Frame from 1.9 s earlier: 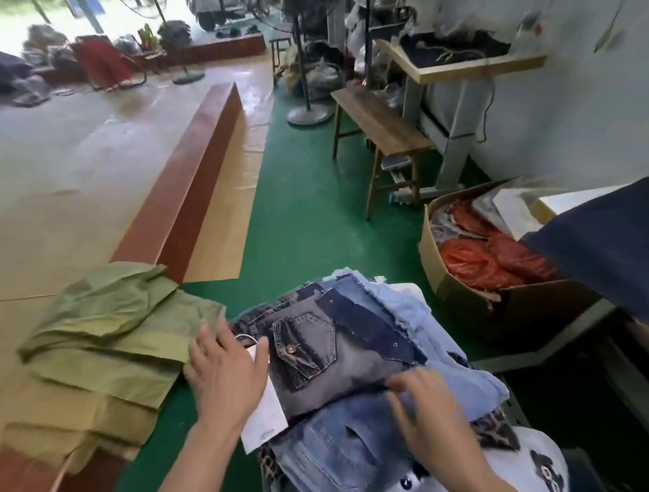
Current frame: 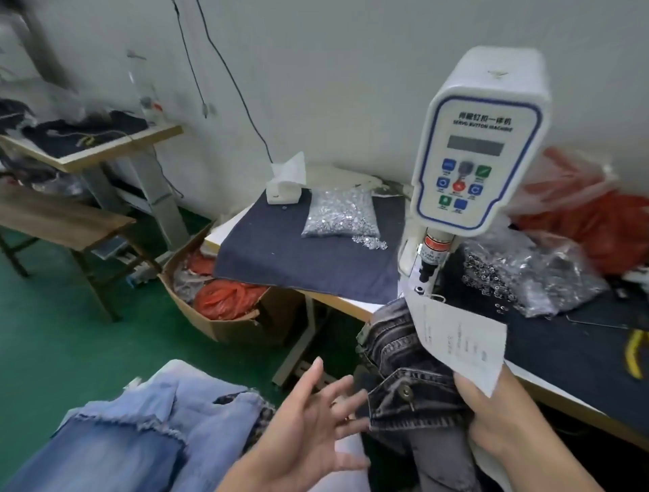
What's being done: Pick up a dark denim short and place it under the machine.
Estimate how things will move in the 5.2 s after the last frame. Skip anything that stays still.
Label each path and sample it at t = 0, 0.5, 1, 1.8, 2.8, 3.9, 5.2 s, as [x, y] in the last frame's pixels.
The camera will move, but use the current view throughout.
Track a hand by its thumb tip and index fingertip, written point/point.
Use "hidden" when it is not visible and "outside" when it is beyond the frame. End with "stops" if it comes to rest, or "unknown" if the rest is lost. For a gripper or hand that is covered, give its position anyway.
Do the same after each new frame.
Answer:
dark gray denim shorts with paper tag: [421, 396] [343, 406] [380, 415] [400, 396] [386, 386] [334, 352] [334, 331]
right hand: [426, 342]/[412, 334] [395, 354]/[379, 355] [480, 304]/[446, 337] [495, 333]/[485, 332] [496, 336]/[494, 331] [501, 285]/[500, 288] [470, 281]/[466, 277]

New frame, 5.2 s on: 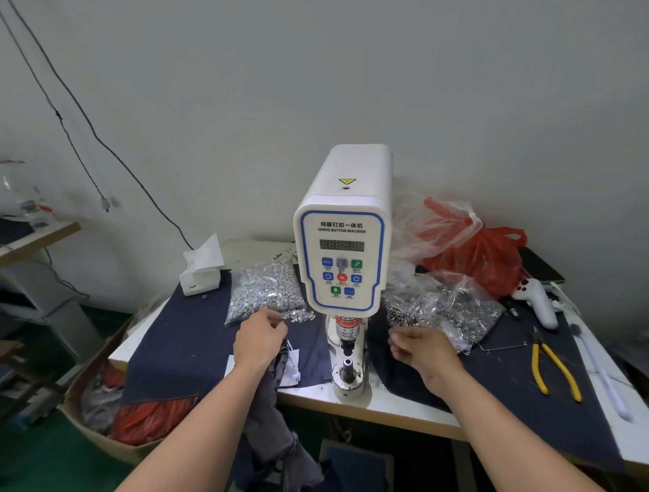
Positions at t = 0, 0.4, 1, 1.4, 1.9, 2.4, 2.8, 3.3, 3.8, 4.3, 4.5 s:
dark gray denim shorts with paper tag: [274, 431] [275, 450] [299, 452] [308, 431] [298, 450] [335, 462] [333, 466] [325, 466] [359, 488] [427, 465] [422, 467]
left hand: [282, 324]/[283, 318] [290, 348]/[292, 345] [301, 340]/[302, 336] [289, 320]/[289, 316] [314, 351]/[314, 348] [343, 357]/[344, 354] [351, 361]/[348, 359] [348, 356]/[344, 358] [323, 370]/[349, 373] [374, 419]/[360, 401] [368, 402]/[360, 378]
right hand: [393, 338]/[389, 336] [356, 348]/[359, 358] [349, 353]/[345, 364] [350, 353]/[344, 364] [353, 353]/[345, 362] [390, 359]/[376, 365] [395, 369]/[380, 375] [397, 366]/[381, 374] [344, 377]/[365, 420] [406, 387]/[387, 389] [408, 375]/[391, 382]

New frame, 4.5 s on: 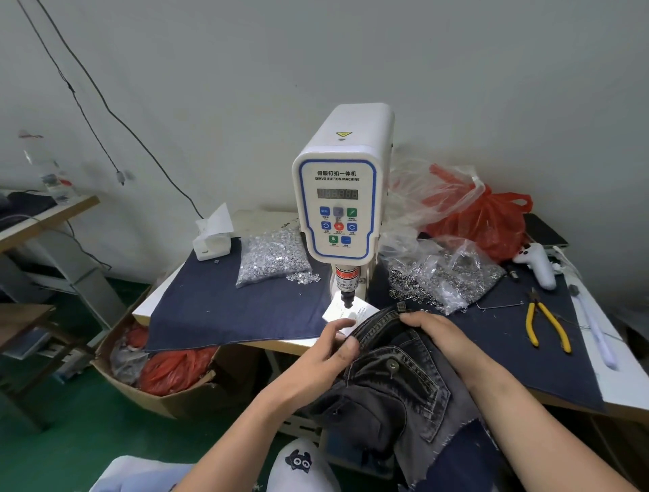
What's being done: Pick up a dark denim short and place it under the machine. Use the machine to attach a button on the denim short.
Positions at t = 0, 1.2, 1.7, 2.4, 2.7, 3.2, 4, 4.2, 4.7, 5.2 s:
dark gray denim shorts with paper tag: [411, 396] [405, 396] [375, 406] [387, 425] [374, 420] [356, 401] [355, 370] [355, 372] stops
left hand: [362, 339]/[358, 325] [364, 352]/[347, 339] [364, 351]/[343, 344] [363, 353]/[357, 350] [375, 386]/[375, 363] [331, 357]/[354, 356] [333, 304]/[332, 315] [333, 306]/[327, 323] [328, 308]/[319, 328] [326, 311]/[324, 325]
right hand: [401, 319]/[386, 327] [384, 342]/[378, 335] [375, 361]/[367, 332] [373, 365]/[364, 346] [388, 349]/[388, 354] [379, 361]/[366, 357] [362, 302]/[372, 316] [364, 301]/[383, 319] [359, 301]/[368, 327] [359, 306]/[368, 326]

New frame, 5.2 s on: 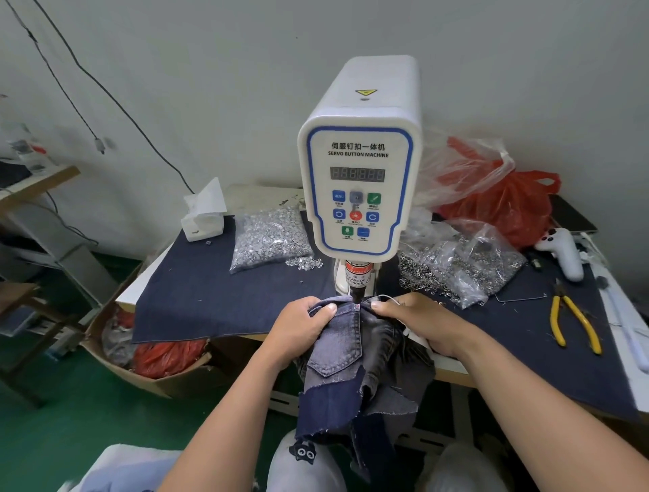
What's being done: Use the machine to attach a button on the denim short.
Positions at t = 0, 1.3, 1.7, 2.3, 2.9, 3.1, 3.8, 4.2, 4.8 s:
dark gray denim shorts with paper tag: [360, 377] [359, 379] [358, 378] [358, 376] [356, 392] [359, 403] [362, 415] [356, 417] [284, 365]
left hand: [331, 304]/[329, 319] [334, 302]/[329, 320] [333, 302]/[330, 317] [333, 303]/[330, 317] [348, 318]/[351, 330] [347, 318]/[362, 342] [364, 333]/[369, 334] [347, 353]/[351, 353] [292, 274]/[290, 271]
right hand: [370, 302]/[377, 322] [370, 303]/[375, 322] [371, 304]/[372, 322] [372, 304]/[371, 322] [371, 318]/[367, 329] [378, 347]/[371, 343] [366, 365]/[383, 347] [403, 396]/[375, 345] [424, 284]/[422, 293]

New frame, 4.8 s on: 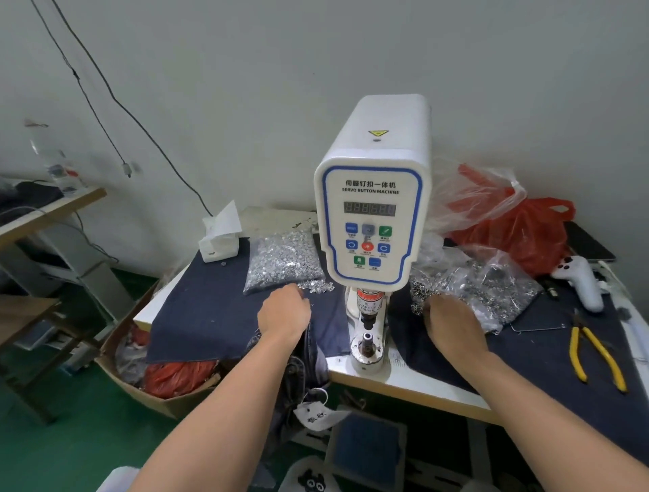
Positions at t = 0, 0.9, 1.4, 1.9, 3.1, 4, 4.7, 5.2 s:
dark gray denim shorts with paper tag: [294, 391] [301, 407] [334, 423] [336, 426] [368, 449] [375, 449] [390, 419] [391, 419]
left hand: [303, 297]/[302, 294] [323, 323]/[325, 322] [359, 328]/[360, 325] [364, 328]/[366, 328] [372, 359]/[362, 347] [367, 334]/[384, 355] [342, 311]/[337, 343] [348, 310]/[338, 341]
right hand: [436, 311]/[435, 320] [369, 326]/[367, 335] [370, 323]/[365, 331] [414, 328]/[401, 338] [379, 390]/[369, 386] [397, 415]/[391, 390] [394, 331]/[392, 347] [393, 326]/[403, 347]

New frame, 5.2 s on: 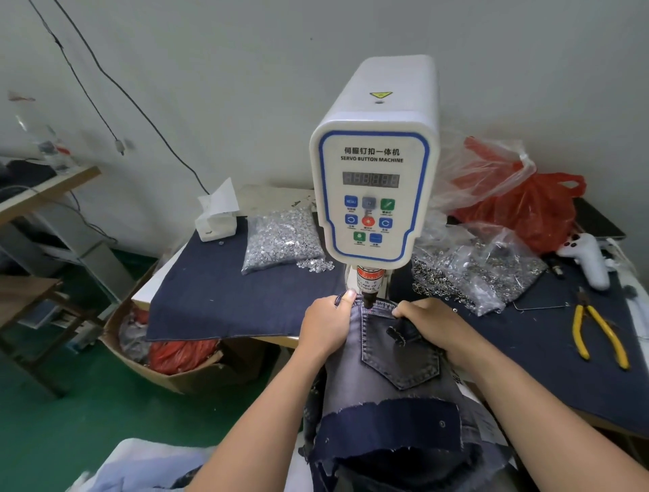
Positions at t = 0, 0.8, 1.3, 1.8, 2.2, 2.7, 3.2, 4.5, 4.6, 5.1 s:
dark gray denim shorts with paper tag: [390, 396] [392, 399] [391, 397] [391, 397] [392, 398] [392, 400] [381, 406] [383, 428] [382, 427] [385, 410]
left hand: [348, 289]/[338, 320] [351, 293]/[339, 322] [349, 292]/[339, 310] [350, 293]/[340, 311] [350, 292]/[340, 311] [350, 294]/[340, 312] [351, 296]/[342, 324] [357, 400]/[358, 381] [347, 396]/[351, 383] [349, 333]/[338, 347]
right hand: [394, 305]/[403, 326] [396, 311]/[401, 323] [395, 313]/[401, 320] [399, 313]/[403, 328] [398, 314]/[402, 330] [397, 312]/[397, 329] [396, 326]/[402, 335] [390, 356]/[391, 363] [391, 360]/[384, 364] [395, 333]/[408, 334]

